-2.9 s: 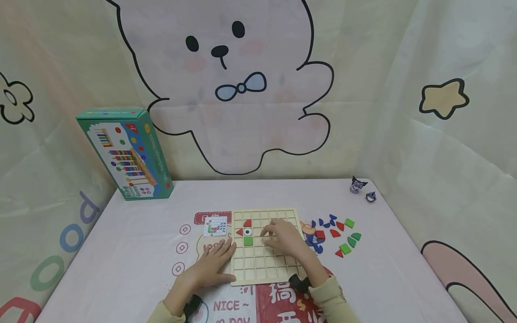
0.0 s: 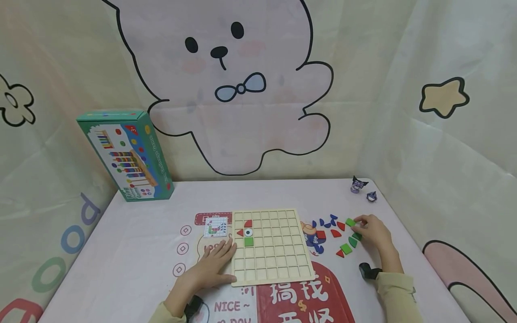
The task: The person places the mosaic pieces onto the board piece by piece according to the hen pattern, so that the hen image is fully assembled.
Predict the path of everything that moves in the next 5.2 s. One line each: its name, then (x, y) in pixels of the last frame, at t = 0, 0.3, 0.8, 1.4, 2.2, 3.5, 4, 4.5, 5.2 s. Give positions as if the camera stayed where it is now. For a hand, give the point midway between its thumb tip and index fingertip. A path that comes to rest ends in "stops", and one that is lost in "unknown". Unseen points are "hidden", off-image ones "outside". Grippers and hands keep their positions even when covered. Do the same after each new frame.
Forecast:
light green square tile: (351, 223) (349, 221) (334, 220) (318, 225) (286, 233) (250, 250) stops
right hand: (359, 227) (357, 225) (343, 225) (325, 228) (292, 237) (255, 252) (255, 252) (255, 253) (275, 248)

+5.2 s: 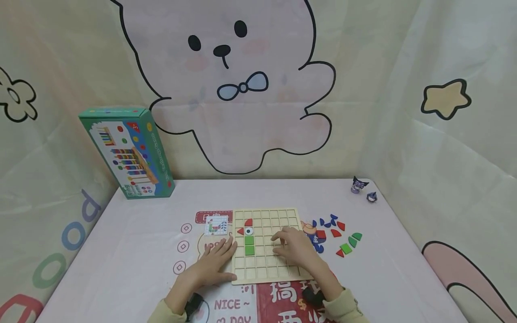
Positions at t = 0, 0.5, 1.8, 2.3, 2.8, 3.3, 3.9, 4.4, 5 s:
dark green quarter-circle tile: (352, 241) (352, 241) (352, 241) (352, 241) (350, 238) (332, 240) (307, 247) (283, 252) (262, 257)
right hand: (276, 247) (300, 243) (358, 246) (360, 247) (356, 245) (339, 246) (312, 250) (289, 256) (268, 258)

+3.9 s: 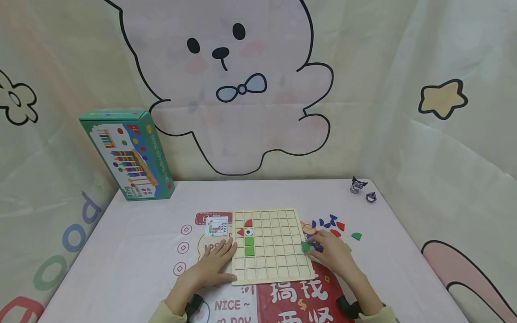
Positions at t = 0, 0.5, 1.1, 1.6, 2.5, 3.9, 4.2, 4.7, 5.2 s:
dark green quarter-circle tile: (306, 247) (283, 252) (262, 257) (251, 260) stops
right hand: (312, 250) (289, 256) (268, 259) (256, 262) (256, 264) (285, 254) (303, 249) (331, 246) (350, 250)

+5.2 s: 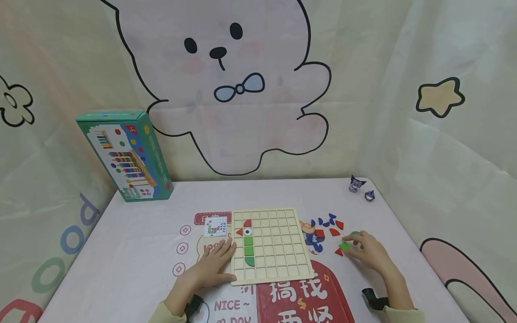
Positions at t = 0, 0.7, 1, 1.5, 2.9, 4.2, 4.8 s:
light green square tile: (345, 247) (344, 248) (343, 250) (341, 246) (280, 253) (260, 261) (260, 261)
right hand: (349, 249) (352, 252) (352, 254) (348, 250) (287, 256) (267, 263) (281, 256)

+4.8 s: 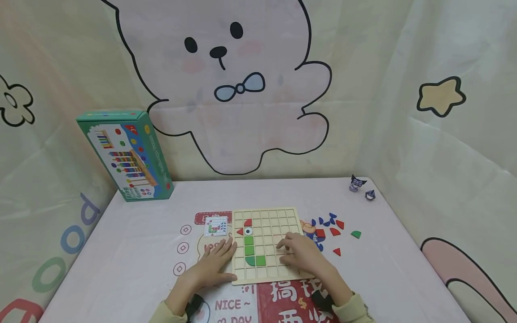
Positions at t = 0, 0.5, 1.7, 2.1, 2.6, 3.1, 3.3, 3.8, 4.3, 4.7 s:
dark green quarter-circle tile: (356, 234) (356, 234) (356, 234) (357, 234) (359, 235) (354, 234) (348, 234) (333, 237) (317, 240) (306, 244)
right hand: (281, 256) (304, 249) (354, 239) (360, 238) (362, 239) (358, 239) (353, 239) (337, 241) (320, 246) (308, 249)

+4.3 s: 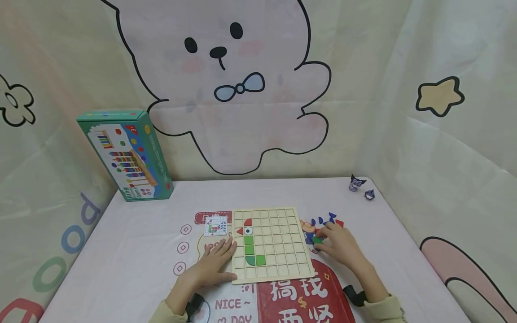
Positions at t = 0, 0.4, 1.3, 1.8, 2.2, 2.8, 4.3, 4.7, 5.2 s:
dark green quarter-circle tile: (317, 240) (305, 243) (283, 253) (276, 255) (276, 256) (277, 257) (270, 259) stops
right hand: (320, 245) (308, 248) (285, 258) (278, 260) (281, 253) (280, 252) (275, 260) (276, 258) (293, 248)

